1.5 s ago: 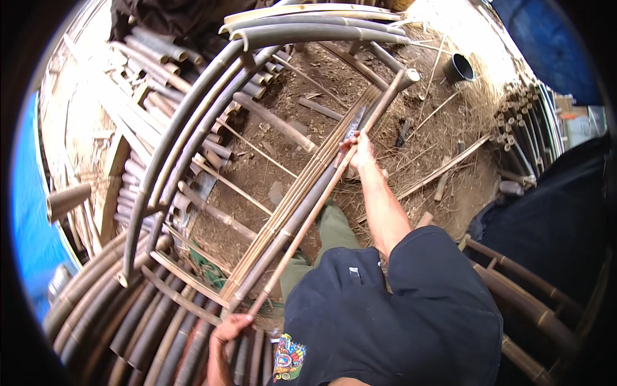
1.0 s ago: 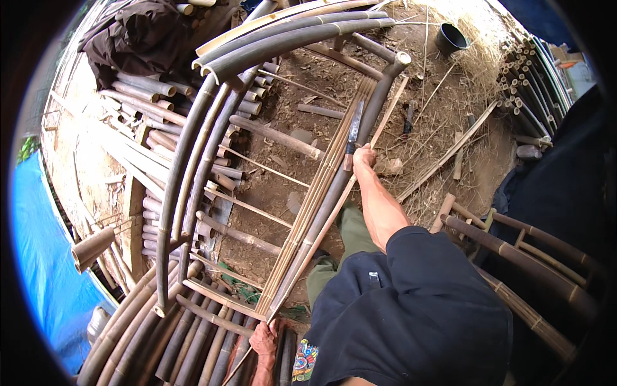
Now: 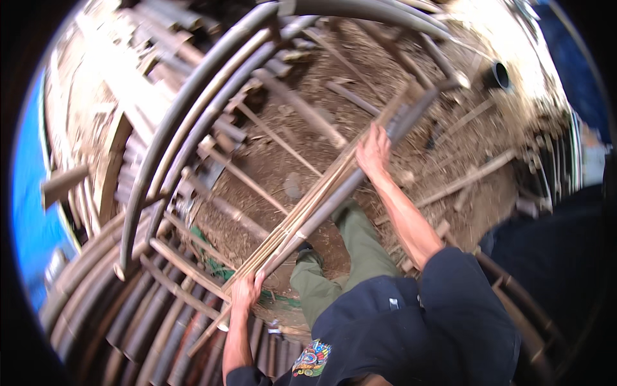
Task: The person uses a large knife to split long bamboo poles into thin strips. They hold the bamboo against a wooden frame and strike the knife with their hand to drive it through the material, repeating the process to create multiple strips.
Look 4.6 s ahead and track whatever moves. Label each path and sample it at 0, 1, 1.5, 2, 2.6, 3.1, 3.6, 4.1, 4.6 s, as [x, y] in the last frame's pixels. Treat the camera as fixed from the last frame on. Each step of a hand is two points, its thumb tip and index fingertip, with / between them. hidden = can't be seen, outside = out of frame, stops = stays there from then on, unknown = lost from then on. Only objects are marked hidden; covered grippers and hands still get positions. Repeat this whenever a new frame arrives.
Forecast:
thin bamboo slat: [307, 212] [298, 228] [301, 229] [307, 231] [324, 201] stops
left hand: [260, 274]/[253, 280] [233, 269]/[226, 280] [233, 270]/[226, 281] [242, 269]/[235, 269] [308, 192]/[301, 186] [320, 176]/[314, 182] [290, 185]/[287, 182] [267, 241]/[269, 241] [273, 244]/[265, 241]
right hand: [360, 145]/[371, 129] [311, 204]/[311, 199] [307, 205]/[303, 200] [312, 211]/[300, 197] [353, 182]/[365, 171] [367, 156]/[381, 152] [347, 165]/[343, 157] [346, 162]/[344, 157] [346, 157]/[347, 153]

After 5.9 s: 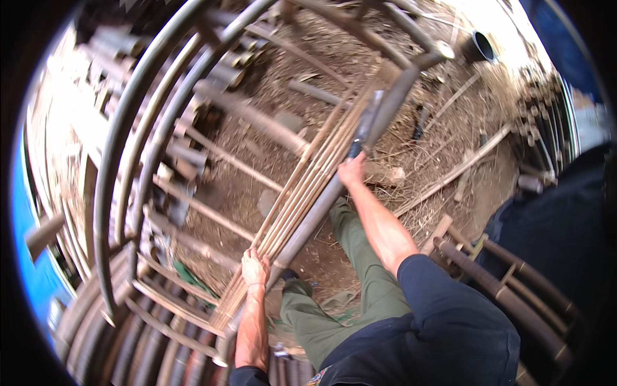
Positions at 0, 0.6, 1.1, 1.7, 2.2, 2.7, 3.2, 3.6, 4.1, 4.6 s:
large knife with a wooden handle: [365, 125] [368, 119] [392, 146] [403, 319] [404, 322] [464, 297] [577, 302] [509, 333] [497, 336] outside
long wide split bamboo pole: [456, 172] [456, 172] [456, 172] [456, 172] [429, 190] [503, 225] [540, 226] [561, 181] [561, 177] [581, 200]
left hand: [265, 257]/[253, 249] [303, 200]/[283, 191] [289, 190]/[277, 185] [376, 232]/[372, 229] [375, 212]/[372, 206] [403, 269]/[377, 269] [415, 314]/[403, 296] unknown
right hand: [343, 165]/[362, 155] [356, 154]/[360, 146] [373, 190]/[375, 179] [372, 327]/[370, 328] [373, 330]/[373, 330] [442, 305]/[437, 296] [566, 316]/[568, 297] [466, 360]/[467, 344] [457, 355]/[474, 343] outside/[456, 385]

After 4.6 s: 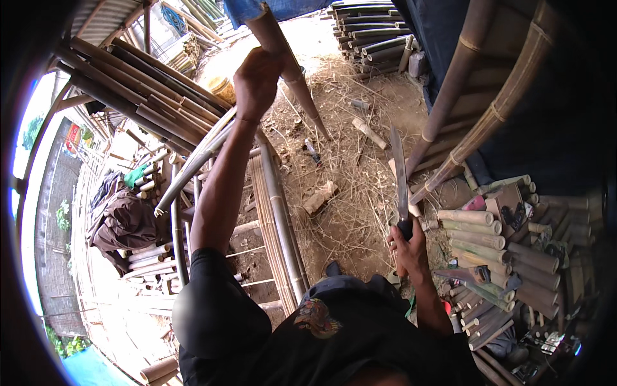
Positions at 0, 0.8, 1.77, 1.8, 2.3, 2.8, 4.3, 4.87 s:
large knife with a wooden handle: [401, 188] [441, 172] [412, 185] [411, 184] [417, 168] [409, 182] [364, 125] [393, 80]
long wide split bamboo pole: [295, 79] [362, 146] [364, 166] [362, 165] [362, 147] [360, 163] [348, 103] [357, 92]
left hand: [285, 62]/[281, 55] [394, 184]/[403, 170] [408, 206]/[417, 196] [408, 204]/[416, 195] [404, 192]/[407, 180] [409, 203]/[416, 192] [373, 49]/[366, 35] [415, 49]/[410, 37]
right hand: [394, 226]/[400, 214] [446, 239]/[439, 220] [426, 255]/[435, 233] [426, 253]/[433, 232] [431, 236]/[433, 225] [429, 249]/[438, 238] [373, 154]/[378, 152] [391, 101]/[402, 102]

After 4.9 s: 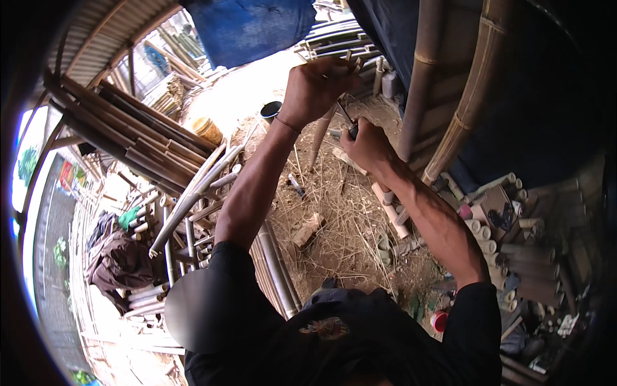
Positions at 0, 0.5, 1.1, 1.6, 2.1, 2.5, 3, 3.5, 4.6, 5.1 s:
large knife with a wooden handle: [345, 114] [327, 151] [327, 137] [339, 150] [351, 200] [342, 203] [366, 193] [376, 208] [328, 234] [334, 249]
long wide split bamboo pole: [322, 127] [291, 134] [315, 152] [329, 163] [331, 162] [327, 163] [355, 184] [367, 195] [330, 190] [319, 212]
narrow split bamboo strip: hidden hidden hidden hidden hidden hidden hidden hidden [319, 200] [307, 191]
left hand: [355, 83]/[350, 71] [350, 90]/[346, 66] [309, 32]/[309, 36] [329, 59]/[332, 65] [328, 52]/[336, 65] [320, 70]/[321, 71] [361, 148]/[360, 145] [388, 165]/[384, 166] [314, 169]/[313, 173] [309, 210]/[312, 199]
right hand: [345, 135]/[357, 134] [321, 155]/[333, 151] [326, 159]/[338, 161] [336, 164]/[346, 170] [342, 209]/[346, 215] [333, 207]/[340, 214] [360, 201]/[368, 213] [374, 220]/[380, 221] [327, 264]/[336, 264] [328, 279]/[333, 280]

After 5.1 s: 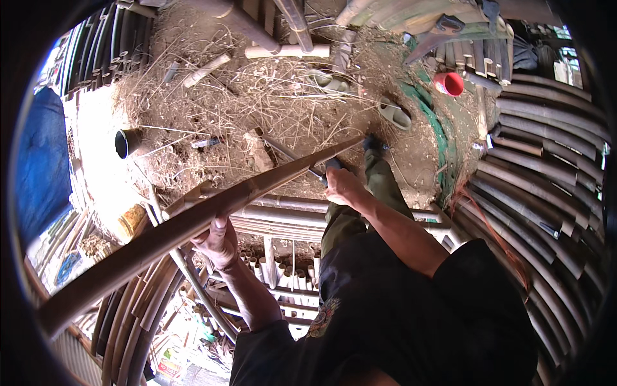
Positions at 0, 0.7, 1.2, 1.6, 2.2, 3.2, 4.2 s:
large knife with a wooden handle: [294, 159] [310, 147] [303, 138] [289, 151] [321, 139] [338, 136] [321, 144]
long wide split bamboo pole: [227, 201] [255, 176] [247, 165] [248, 164] [263, 157] [284, 152] [260, 180]
narrow split bamboo strip: [187, 227] [165, 239] [222, 191] [221, 191] [232, 183] hidden [278, 173]
left hand: [217, 219]/[202, 205] [204, 229]/[196, 210] [240, 177]/[238, 170] [236, 175]/[238, 173] [250, 168]/[243, 159] [222, 159]/[219, 150] [144, 257]/[138, 243]
right hand: [329, 188]/[332, 182] [337, 173]/[343, 168] [317, 170]/[322, 166] [317, 172]/[323, 165] [338, 166]/[344, 166] [359, 158]/[364, 160] [360, 156]/[364, 151]

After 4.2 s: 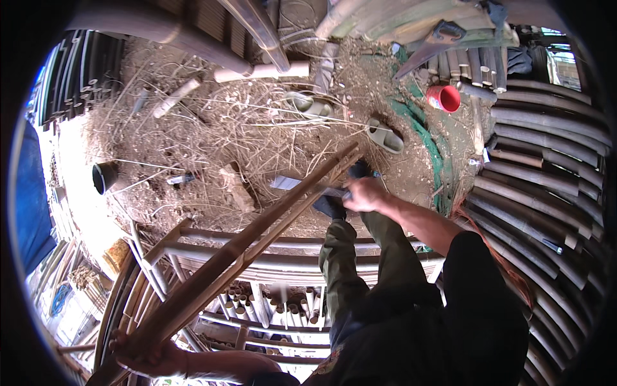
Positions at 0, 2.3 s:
large knife with a wooden handle: [304, 186] [265, 191]
right hand: [351, 199]/[355, 192] [347, 250]/[320, 216]

